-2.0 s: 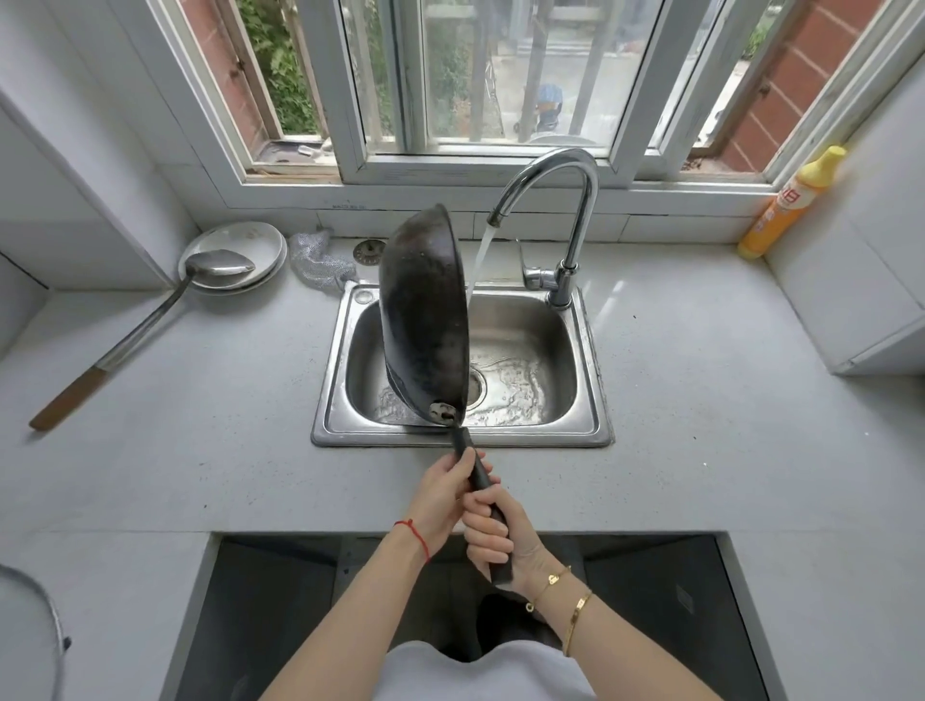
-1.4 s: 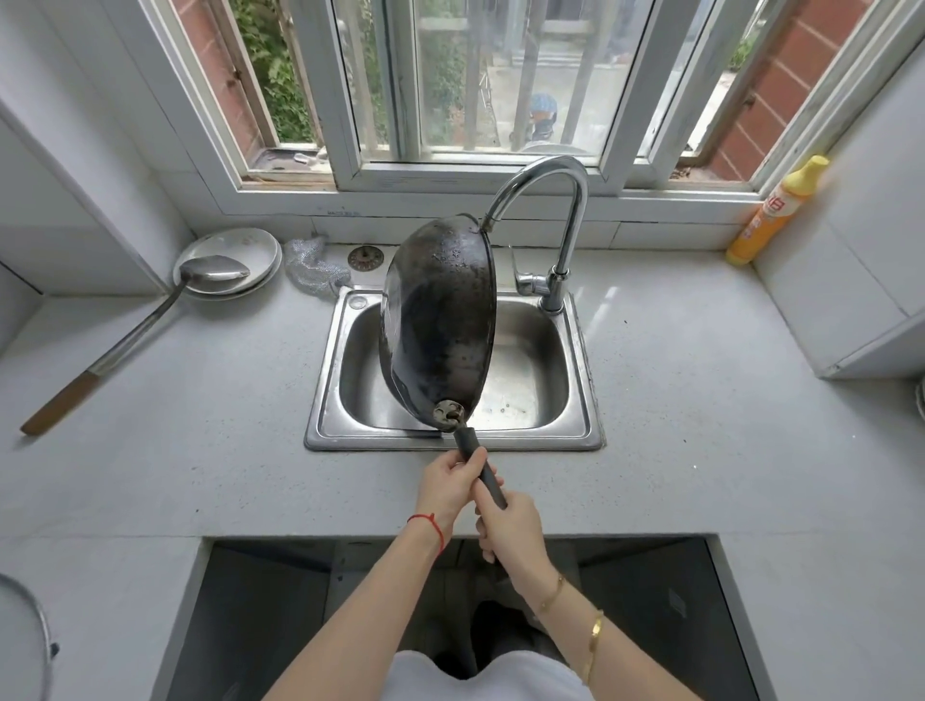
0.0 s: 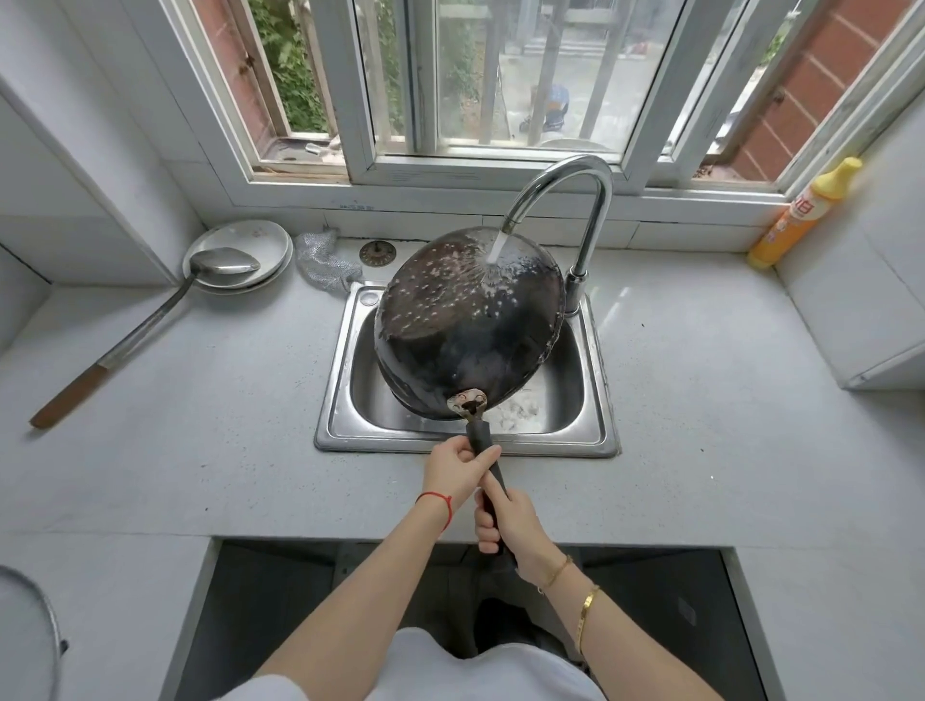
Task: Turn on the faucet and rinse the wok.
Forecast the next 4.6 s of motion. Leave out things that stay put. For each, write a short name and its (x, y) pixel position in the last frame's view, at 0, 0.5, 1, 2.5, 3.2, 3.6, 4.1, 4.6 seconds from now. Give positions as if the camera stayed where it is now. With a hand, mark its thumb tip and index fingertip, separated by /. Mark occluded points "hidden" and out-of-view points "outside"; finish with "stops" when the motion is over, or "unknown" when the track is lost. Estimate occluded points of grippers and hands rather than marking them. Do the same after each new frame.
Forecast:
left hand: (499, 448)/(489, 456) (505, 437)/(493, 446) (507, 443)/(496, 453) (491, 457)/(487, 456) (504, 442)/(497, 447) (508, 450)/(498, 458) (516, 439)/(505, 447) (509, 436)/(500, 444)
right hand: (479, 471)/(475, 506) (485, 462)/(480, 497) (490, 468)/(484, 504) (479, 479)/(479, 512) (489, 466)/(486, 502) (490, 473)/(485, 510) (498, 463)/(495, 500) (492, 459)/(490, 496)

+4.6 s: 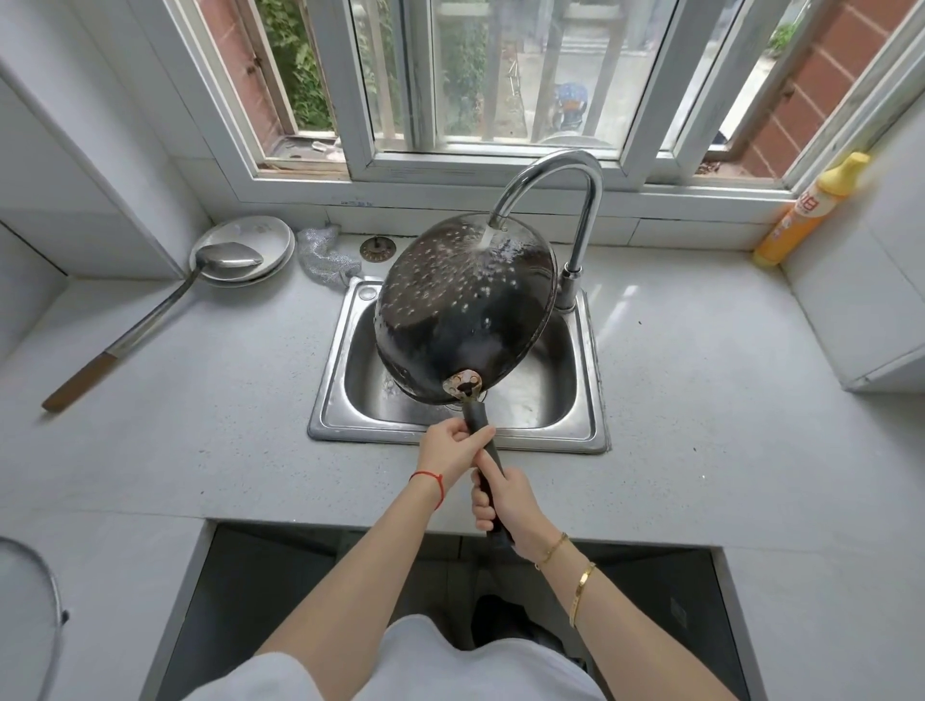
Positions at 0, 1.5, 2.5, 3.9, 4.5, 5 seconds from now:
black wok: (465, 308) (432, 276) (459, 313) (446, 341) stops
left hand: (493, 428)/(485, 436) (484, 420)/(499, 421) (481, 448)/(503, 451) (446, 480)/(468, 475) stops
right hand: (475, 450)/(472, 487) (481, 446)/(477, 455) (476, 477)/(484, 486) (437, 496)/(454, 509) (481, 425)/(498, 440) (535, 282)/(527, 281)

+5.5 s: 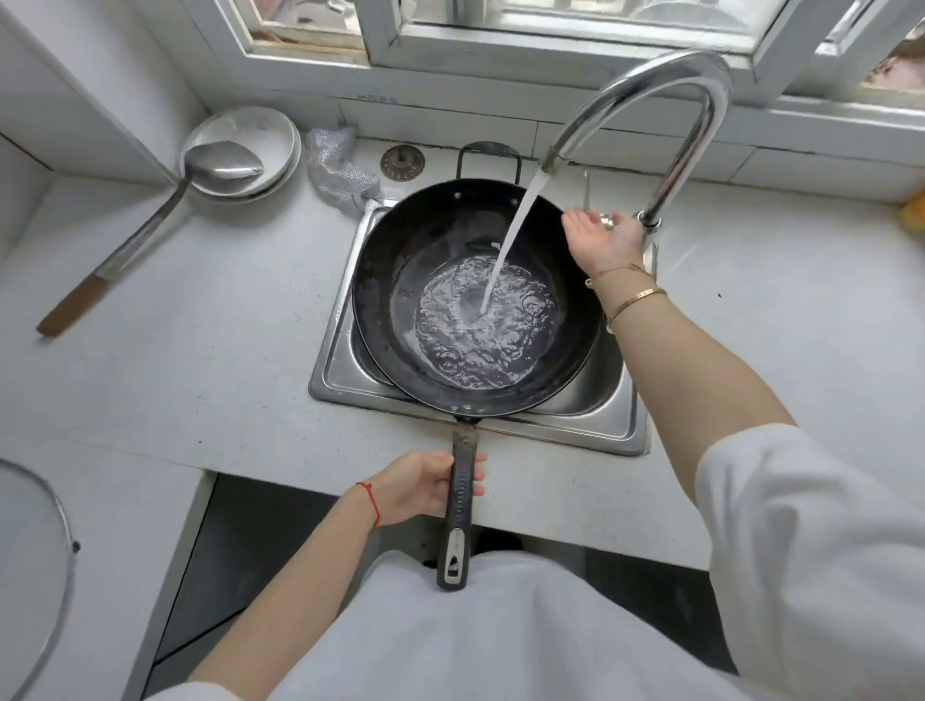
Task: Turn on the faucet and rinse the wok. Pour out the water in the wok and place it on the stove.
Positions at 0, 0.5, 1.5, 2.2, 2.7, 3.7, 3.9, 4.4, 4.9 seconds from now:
black wok: (477, 299) (473, 299) (473, 303) (468, 313) (463, 315) (440, 306) (413, 304) (417, 316) (423, 300)
left hand: (457, 462)/(486, 461) (456, 461)/(485, 462) (456, 458)/(482, 461) (463, 469)/(476, 464) (466, 463)/(481, 467) (483, 470)/(498, 467) (483, 469)/(496, 465) (482, 461)/(493, 467) (489, 454)/(500, 456)
right hand: (603, 218)/(579, 218) (601, 220)/(603, 210) (580, 279)/(567, 272) (470, 474)/(486, 485) (443, 488)/(440, 506) (461, 499)/(459, 518) (466, 505)/(464, 532) (458, 499)/(459, 520) (469, 495)/(470, 517)

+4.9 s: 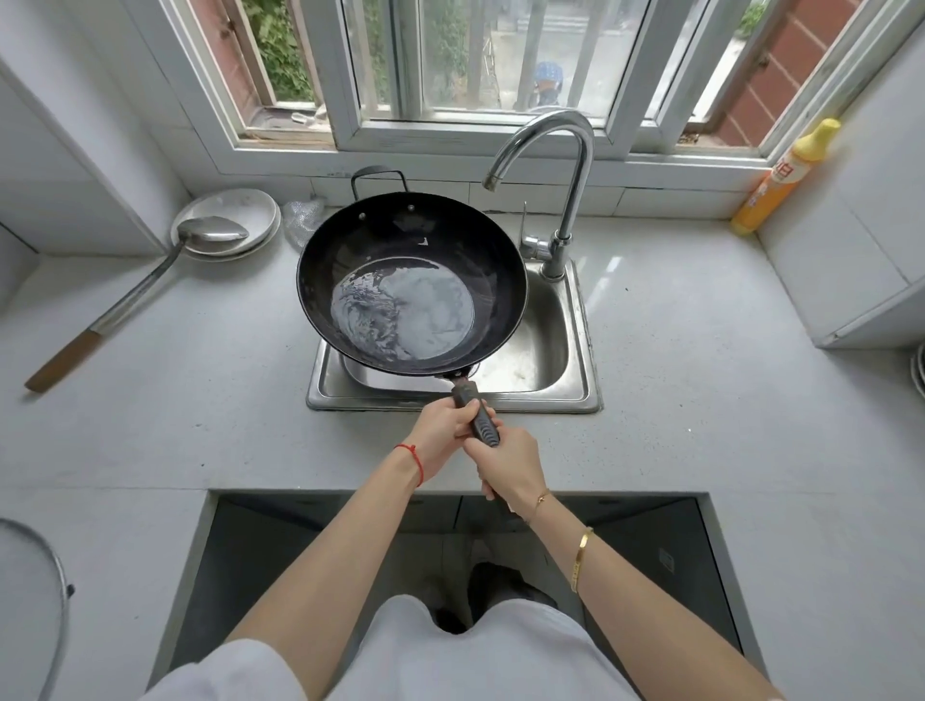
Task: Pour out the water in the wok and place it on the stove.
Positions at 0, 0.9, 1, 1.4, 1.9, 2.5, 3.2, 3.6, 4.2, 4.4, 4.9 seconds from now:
black wok: (412, 285) (410, 275) (406, 272) (394, 244) (416, 219) (419, 215) (388, 230) (295, 284) (293, 333) (331, 340) (576, 453)
left hand: (479, 405)/(487, 407) (461, 402)/(445, 420) (462, 400)/(441, 418) (460, 393)/(440, 402) (455, 365)/(430, 368) (459, 357)/(433, 360) (464, 367)/(452, 382) (398, 416)/(402, 422) (367, 504)/(383, 499) (390, 534)/(408, 524) (556, 685)/(577, 670)
right hand: (469, 438)/(472, 452) (433, 435)/(441, 449) (432, 438)/(446, 449) (429, 430)/(453, 441) (422, 398)/(452, 415) (425, 387)/(458, 407) (433, 405)/(456, 416) (378, 459)/(387, 476) (336, 554)/(328, 575) (359, 580)/(350, 612) outside

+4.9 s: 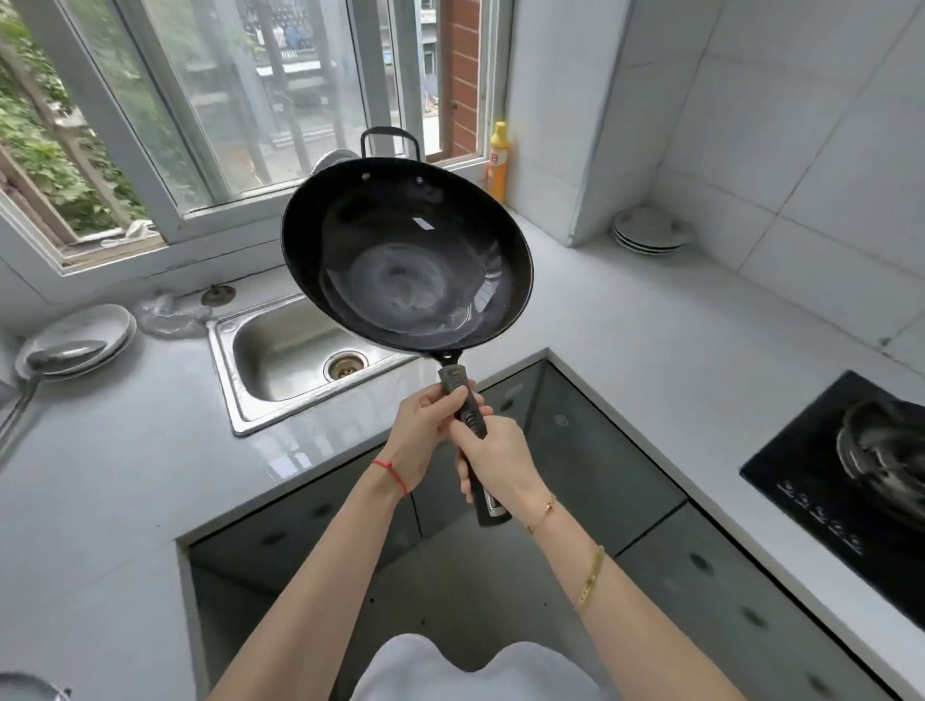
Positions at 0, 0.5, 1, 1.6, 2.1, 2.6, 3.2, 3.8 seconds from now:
black wok: (406, 257) (628, 265) (793, 287) (814, 270) (780, 276) (776, 293) (770, 307) (767, 310)
left hand: (466, 390)/(476, 387) (646, 410)/(653, 409) (776, 433)/(783, 435) (759, 378)/(770, 388) (719, 358)/(730, 372) (715, 366)/(724, 380) (710, 376)/(719, 391) (706, 377)/(716, 391)
right hand: (451, 422)/(457, 451) (628, 433)/(625, 462) (750, 449)/(743, 475) (731, 385)/(716, 402) (691, 364)/(673, 375) (686, 367)/(674, 373) (682, 376)/(671, 381) (678, 377)/(667, 383)

